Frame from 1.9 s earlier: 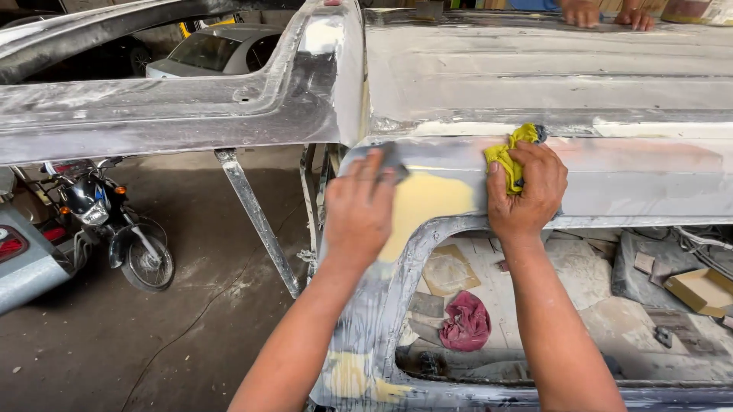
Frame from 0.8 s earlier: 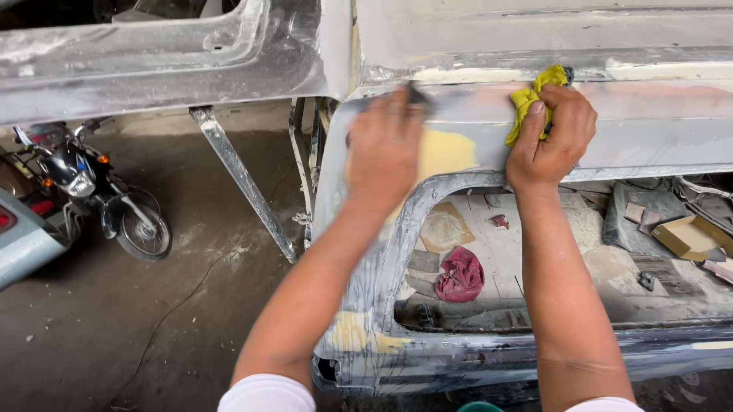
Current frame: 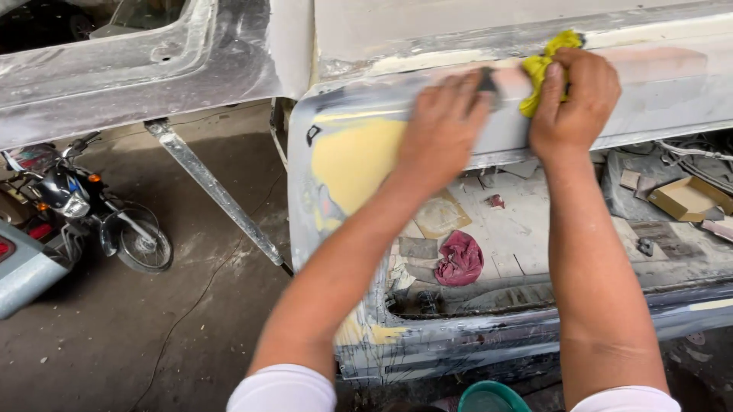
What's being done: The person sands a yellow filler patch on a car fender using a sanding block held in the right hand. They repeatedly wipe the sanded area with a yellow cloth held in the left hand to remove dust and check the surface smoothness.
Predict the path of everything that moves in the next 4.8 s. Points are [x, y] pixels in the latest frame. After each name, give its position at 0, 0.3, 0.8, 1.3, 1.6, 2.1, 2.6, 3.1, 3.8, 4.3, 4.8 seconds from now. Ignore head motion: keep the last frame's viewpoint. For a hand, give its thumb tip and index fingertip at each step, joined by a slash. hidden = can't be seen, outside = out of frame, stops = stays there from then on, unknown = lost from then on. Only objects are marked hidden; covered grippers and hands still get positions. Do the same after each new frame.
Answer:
dark gray sanding block: [484, 86] [488, 85] [383, 116] [365, 138] [375, 135] [420, 133] [439, 120] [431, 105] [317, 109] [320, 104] [357, 97]
yellow cloth: [546, 69] [567, 63] [556, 65] [523, 77] [524, 90] [541, 116] [534, 114] [495, 108] [462, 107] [453, 109] [448, 111]
left hand: [460, 119]/[467, 93] [476, 124]/[482, 93] [381, 146]/[381, 127] [364, 164]/[361, 145] [378, 159]/[371, 139] [411, 156]/[412, 138] [425, 145]/[426, 126] [408, 133]/[421, 115] [328, 139]/[312, 120] [336, 129]/[321, 112] [369, 125]/[359, 105]
right hand: [559, 73]/[558, 64] [577, 70]/[573, 61] [562, 76]/[558, 65] [524, 86]/[529, 70] [501, 106]/[522, 87] [516, 127]/[538, 108] [512, 124]/[534, 110] [477, 125]/[498, 100] [449, 124]/[455, 104] [439, 126]/[447, 104] [434, 131]/[443, 108]

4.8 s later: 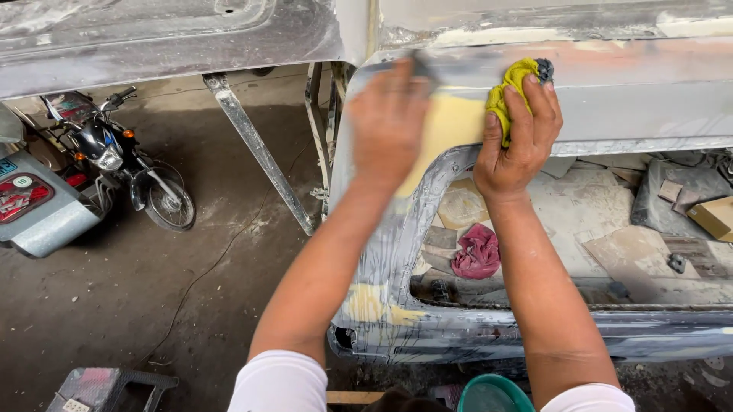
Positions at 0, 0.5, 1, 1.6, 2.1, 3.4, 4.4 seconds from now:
dark gray sanding block: [418, 72] [458, 68] [349, 148] [410, 67] [480, 82] [388, 81] [420, 82]
yellow cloth: [513, 94] [508, 93] [425, 90] [547, 57] [543, 63] [516, 79] [503, 85]
left hand: [425, 103]/[419, 81] [454, 99]/[454, 73] [363, 163]/[348, 151] [418, 98]/[406, 73] [455, 100]/[472, 91] [389, 119]/[384, 90] [426, 120]/[420, 93]
right hand: [494, 114]/[508, 90] [490, 113]/[504, 90] [372, 67]/[389, 57] [535, 55]/[550, 47] [535, 61]/[547, 51] [504, 69]/[511, 55] [498, 71]/[503, 61]

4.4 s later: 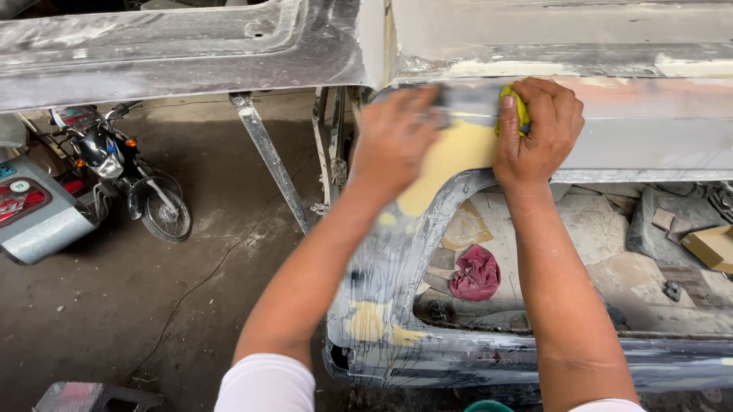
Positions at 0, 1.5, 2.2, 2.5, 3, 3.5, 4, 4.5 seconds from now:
dark gray sanding block: [435, 103] [436, 99] [398, 195] [413, 126] [414, 153] [418, 118] [405, 122] [383, 135]
yellow cloth: [514, 110] [508, 106] [496, 113] [451, 137] [450, 148] [456, 144] [456, 144] [446, 156]
left hand: [439, 138]/[435, 113] [439, 131]/[434, 107] [396, 211]/[395, 200] [414, 154]/[407, 133] [410, 182]/[405, 161] [414, 151]/[410, 127] [404, 150]/[401, 127] [387, 159]/[380, 141]
right hand: [510, 97]/[515, 88] [503, 104]/[512, 90] [476, 127]/[499, 96] [436, 159]/[450, 130] [435, 155]/[447, 141] [443, 152]/[449, 140] [445, 151]/[453, 136] [433, 164]/[440, 150]

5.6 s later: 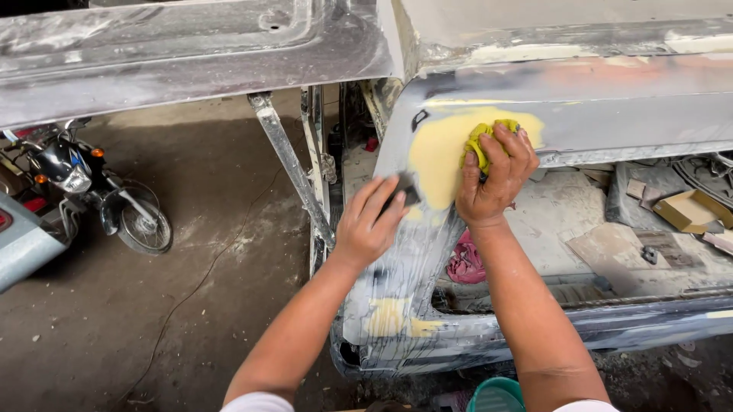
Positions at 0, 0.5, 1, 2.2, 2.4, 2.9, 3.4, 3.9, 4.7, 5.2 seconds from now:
dark gray sanding block: [403, 190] [414, 191] [409, 194] [460, 123] [460, 141] [471, 141] [488, 138] [496, 153] [567, 101] [555, 106]
yellow cloth: [487, 143] [486, 142] [487, 142] [483, 148] [527, 126] [556, 119] [556, 120] [596, 110] [590, 117] [594, 116]
left hand: [407, 209]/[400, 194] [421, 202]/[415, 188] [413, 209]/[407, 197] [459, 147]/[457, 129] [454, 163]/[454, 148] [464, 161]/[466, 144] [480, 161]/[481, 144] [484, 172]/[489, 156] [545, 133]/[554, 106] [533, 136]/[541, 111]
right hand: [472, 152]/[483, 136] [468, 156]/[481, 139] [468, 158]/[481, 141] [468, 163]/[481, 142] [503, 141]/[526, 119] [536, 132]/[559, 111] [536, 132]/[562, 110] [569, 122]/[599, 101] [573, 125]/[599, 104] [572, 128]/[598, 107]

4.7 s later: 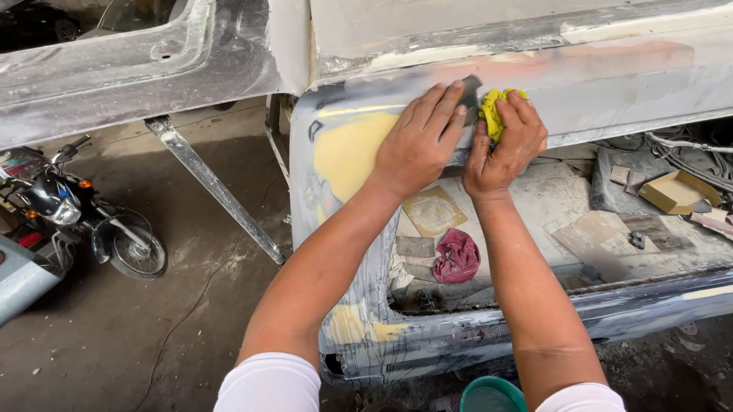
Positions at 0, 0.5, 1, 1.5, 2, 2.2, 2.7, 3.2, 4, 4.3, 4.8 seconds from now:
dark gray sanding block: [466, 100] [455, 106] [464, 121] [438, 128] [425, 136] [363, 184] [348, 193] [345, 180] [305, 163] [303, 142] [301, 132]
yellow cloth: [497, 112] [500, 111] [503, 109] [503, 115] [511, 117] [463, 135] [420, 141] [415, 138] [363, 174] [361, 180] [360, 182]
left hand: [452, 132]/[455, 106] [441, 137]/[444, 112] [442, 142]/[442, 122] [421, 153]/[423, 132] [414, 159]/[412, 143] [367, 198]/[360, 184] [348, 209]/[342, 198] [346, 197]/[338, 186] [321, 179]/[305, 166] [319, 157]/[301, 146] [318, 151]/[299, 138]
right hand: [484, 122]/[501, 99] [484, 124]/[500, 102] [490, 122]/[509, 100] [487, 127]/[508, 105] [498, 126]/[517, 107] [452, 141]/[468, 121] [408, 151]/[416, 132] [403, 151]/[411, 131] [358, 191]/[358, 171] [357, 195]/[354, 176] [354, 195]/[353, 177]

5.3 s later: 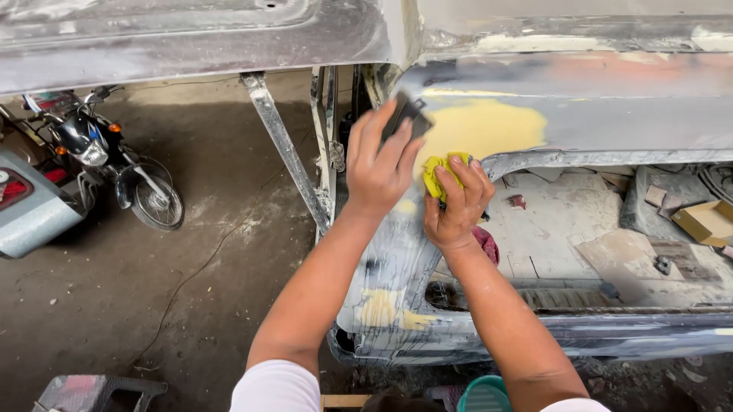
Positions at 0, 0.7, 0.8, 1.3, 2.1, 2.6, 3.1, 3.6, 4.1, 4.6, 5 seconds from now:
dark gray sanding block: [407, 118] [409, 125] [391, 170] [391, 169] [423, 80] [408, 93] [394, 97] [394, 95] [413, 92] [398, 98] [389, 103]
yellow cloth: [442, 173] [442, 175] [441, 172] [434, 173] [430, 178] stops
left hand: [418, 137]/[406, 121] [420, 145]/[408, 130] [403, 182]/[392, 170] [401, 186]/[392, 172] [428, 115]/[419, 96] [418, 121]/[404, 106] [405, 125]/[391, 109] [407, 119]/[393, 103] [423, 115]/[411, 100] [409, 121]/[395, 106] [399, 129]/[385, 115]
right hand: [430, 186]/[438, 169] [431, 189]/[437, 170] [429, 187]/[437, 170] [426, 190]/[431, 172] [422, 195]/[428, 176] stops

